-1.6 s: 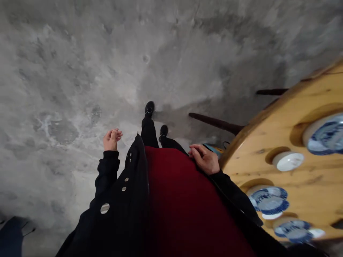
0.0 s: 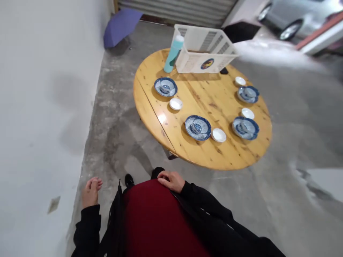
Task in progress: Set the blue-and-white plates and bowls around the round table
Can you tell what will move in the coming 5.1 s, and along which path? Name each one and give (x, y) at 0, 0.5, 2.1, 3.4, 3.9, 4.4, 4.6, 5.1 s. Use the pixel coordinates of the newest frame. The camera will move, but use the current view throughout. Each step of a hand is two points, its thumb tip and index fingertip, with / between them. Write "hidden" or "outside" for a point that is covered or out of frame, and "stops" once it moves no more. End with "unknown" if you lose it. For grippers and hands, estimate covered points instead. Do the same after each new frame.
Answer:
blue-and-white bowl: (166, 86) (166, 86) (194, 111) (192, 128) (193, 132) (187, 148) (197, 157) (227, 194)
left hand: (98, 179)/(99, 179) (145, 137)/(144, 139) (197, 99)/(195, 101) (199, 114)/(195, 113) unknown
right hand: (159, 179)/(158, 181) (173, 155)/(170, 158) (220, 110)/(214, 113) (210, 123)/(208, 127) (212, 127)/(208, 129) (206, 144)/(198, 146) (222, 157)/(212, 158) (261, 203)/(250, 205)

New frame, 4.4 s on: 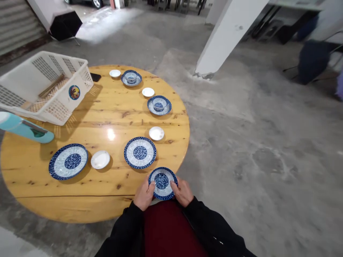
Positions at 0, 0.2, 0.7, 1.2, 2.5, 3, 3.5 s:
blue-and-white bowl: (162, 183) (183, 178) (231, 164) (213, 123) (163, 95) (161, 97) (161, 98)
left hand: (154, 181)/(156, 179) (171, 176)/(172, 174) (220, 164)/(214, 163) (204, 125)/(205, 129) (161, 104)/(153, 107) unknown
right hand: (171, 181)/(169, 185) (190, 176)/(186, 180) (233, 163)/(231, 168) (214, 124)/(214, 129) (163, 96)/(160, 98) (162, 98)/(156, 99) (162, 101)/(159, 102)

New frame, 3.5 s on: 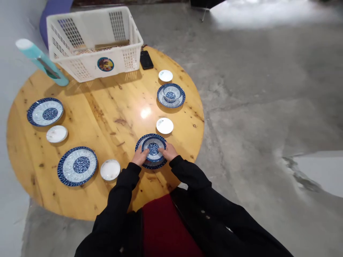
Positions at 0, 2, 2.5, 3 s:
blue-and-white bowl: (154, 148) (244, 138) (222, 99) (183, 83)
left hand: (148, 148)/(149, 146) (237, 134)/(230, 133) (217, 97)/(211, 101) (182, 87)/(176, 89)
right hand: (159, 149)/(157, 145) (251, 140)/(244, 141) (227, 100)/(223, 101) (186, 74)/(181, 80)

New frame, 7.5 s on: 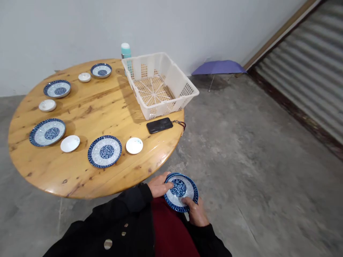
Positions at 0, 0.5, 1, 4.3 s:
blue-and-white bowl: (181, 192) (209, 143) (208, 86) (152, 81)
left hand: (172, 187)/(174, 181) (198, 145)/(194, 142) (197, 93)/(191, 93) (171, 198)/(167, 194)
right hand: (183, 198)/(180, 192) (210, 151)/(204, 147) (206, 98)/(201, 96) (185, 169)/(182, 170)

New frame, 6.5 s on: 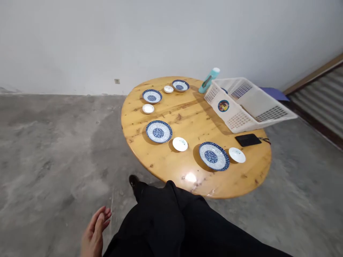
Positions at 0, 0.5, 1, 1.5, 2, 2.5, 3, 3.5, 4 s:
blue-and-white plate: (181, 86) (181, 86) (181, 86) (181, 86) (181, 86) (181, 86) (181, 86) (184, 81) (157, 87)

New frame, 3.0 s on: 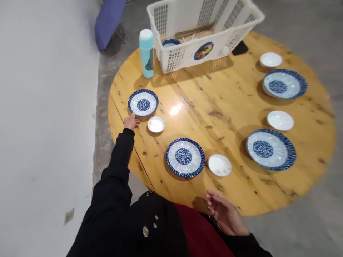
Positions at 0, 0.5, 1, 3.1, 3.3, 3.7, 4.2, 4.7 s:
blue-and-white plate: (143, 104) (139, 99) (177, 148) (182, 156) (180, 164) (209, 186) outside outside
left hand: (134, 112)/(137, 118) (132, 110)/(134, 112) (164, 151)/(162, 156) (178, 146)/(174, 147) (178, 155)/(174, 155) (211, 183)/(203, 180) outside outside
right hand: (213, 196)/(210, 193) (210, 190)/(207, 187) (218, 165)/(206, 168) (197, 167)/(196, 162) (196, 177)/(197, 172) (239, 206)/(235, 199) outside outside

